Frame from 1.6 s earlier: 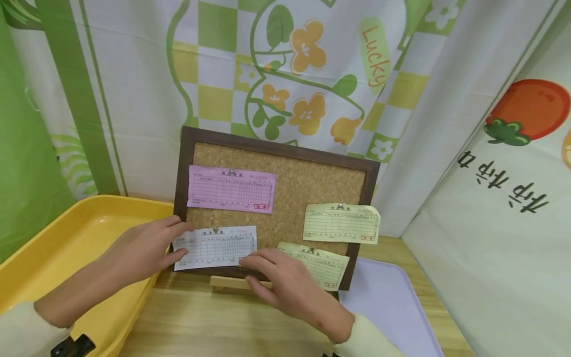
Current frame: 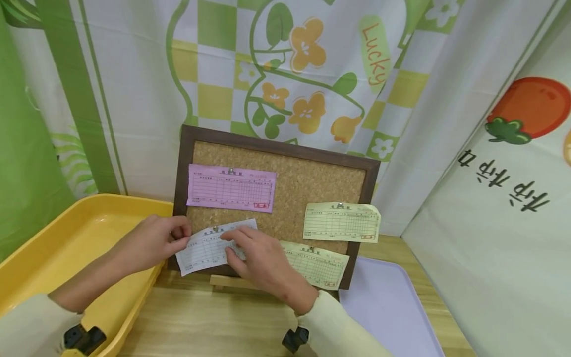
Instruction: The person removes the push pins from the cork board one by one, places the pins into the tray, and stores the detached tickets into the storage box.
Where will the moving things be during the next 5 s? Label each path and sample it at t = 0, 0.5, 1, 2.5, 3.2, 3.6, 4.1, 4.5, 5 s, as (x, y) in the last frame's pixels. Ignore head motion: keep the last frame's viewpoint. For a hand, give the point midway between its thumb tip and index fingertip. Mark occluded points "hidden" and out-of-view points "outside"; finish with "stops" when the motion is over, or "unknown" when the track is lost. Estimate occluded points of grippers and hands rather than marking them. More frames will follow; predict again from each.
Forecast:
white paper ticket: (217, 247) (219, 248) (220, 248) (221, 249) (221, 250) (221, 250) (220, 250) (220, 252) (211, 257)
small metal push pin: (215, 228) (215, 228) (215, 228) (213, 230) (213, 231) (213, 231) (213, 234) (217, 241) (256, 253)
left hand: (194, 239) (195, 239) (195, 240) (197, 246) (195, 246) (195, 245) (195, 244) (196, 245) (184, 248)
right hand: (229, 243) (225, 230) (221, 229) (219, 229) (219, 230) (219, 231) (220, 234) (227, 242) (263, 255)

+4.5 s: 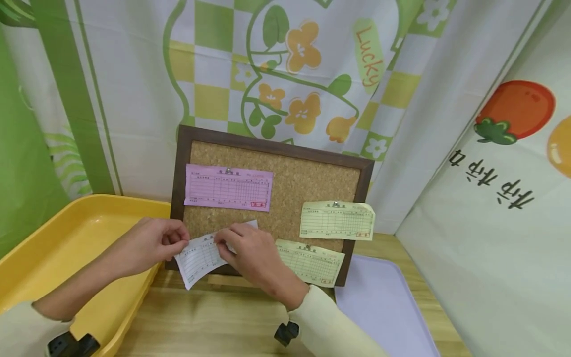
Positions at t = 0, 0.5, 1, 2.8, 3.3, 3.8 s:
white paper ticket: (219, 251) (209, 255) (182, 256) (99, 272) hidden hidden
small metal push pin: (215, 240) (254, 251) (301, 256) (353, 295) (355, 306) (355, 315)
left hand: (194, 244) (181, 248) (150, 251) (64, 271) unknown
right hand: (225, 241) (260, 253) (306, 259) (358, 295) (360, 307) (359, 311)

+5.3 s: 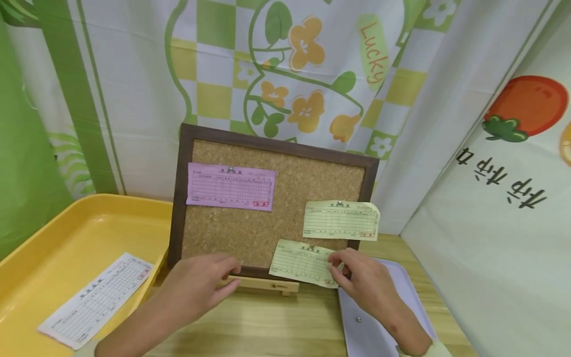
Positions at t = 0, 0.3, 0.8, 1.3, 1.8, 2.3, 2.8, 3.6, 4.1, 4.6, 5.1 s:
left hand: (243, 277) (263, 273) (283, 247) (286, 241) (285, 245) (287, 247) (287, 250) stops
right hand: (334, 264) (329, 261) (321, 259) (318, 248) stops

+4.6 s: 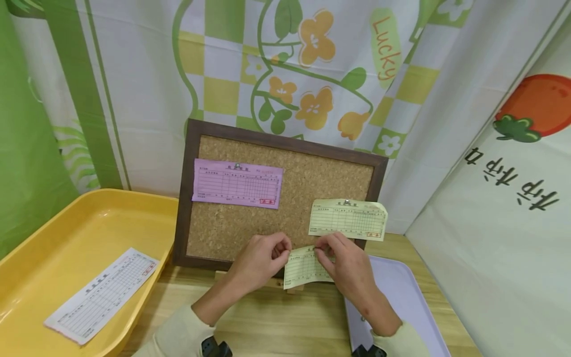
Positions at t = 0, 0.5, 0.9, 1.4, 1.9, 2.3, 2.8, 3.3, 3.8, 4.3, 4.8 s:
yellow paper ticket: (314, 266) (314, 266) (314, 266) (312, 268) (308, 270) (297, 275) (282, 284) (245, 276) (214, 273) (174, 259) (146, 258)
small metal push pin: (315, 248) (314, 248) (314, 248) (315, 250) (320, 254) (325, 259) (334, 268) (345, 278) (354, 284) (362, 289) (367, 297)
left hand: (293, 251) (293, 251) (293, 251) (293, 251) (288, 253) (275, 260) (256, 271) (214, 266) (175, 262) (134, 251) (101, 248)
right hand: (320, 248) (321, 249) (320, 249) (319, 249) (323, 256) (331, 262) (340, 269) (350, 278) (360, 284) (367, 290) (371, 295)

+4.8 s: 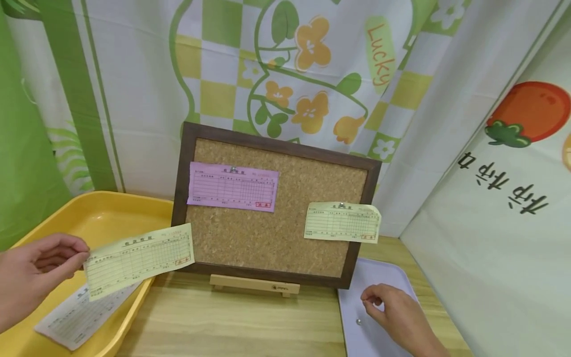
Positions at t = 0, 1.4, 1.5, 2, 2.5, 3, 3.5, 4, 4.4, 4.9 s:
yellow paper ticket: (140, 261) (105, 286) (105, 286) (110, 303) stops
small metal push pin: (362, 299) (358, 318) (357, 318) (361, 321) (361, 321) (361, 321) (361, 321) (361, 321) (361, 321) hidden
left hand: (94, 251) (72, 267) (73, 266) (82, 261) (129, 244) (170, 217) (201, 186) (210, 175) (208, 173) (204, 173)
right hand: (366, 298) (365, 319) (364, 318) (359, 307) (345, 288) (313, 264) (287, 214) (265, 193) (247, 179) (240, 173)

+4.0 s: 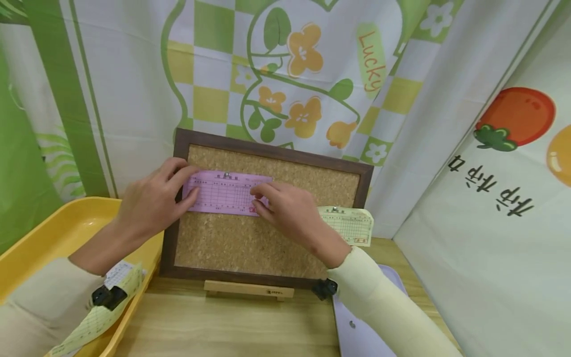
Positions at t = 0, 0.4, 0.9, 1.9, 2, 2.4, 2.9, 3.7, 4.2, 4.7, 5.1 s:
right hand: (259, 198) (240, 184) (234, 178) (230, 175) stops

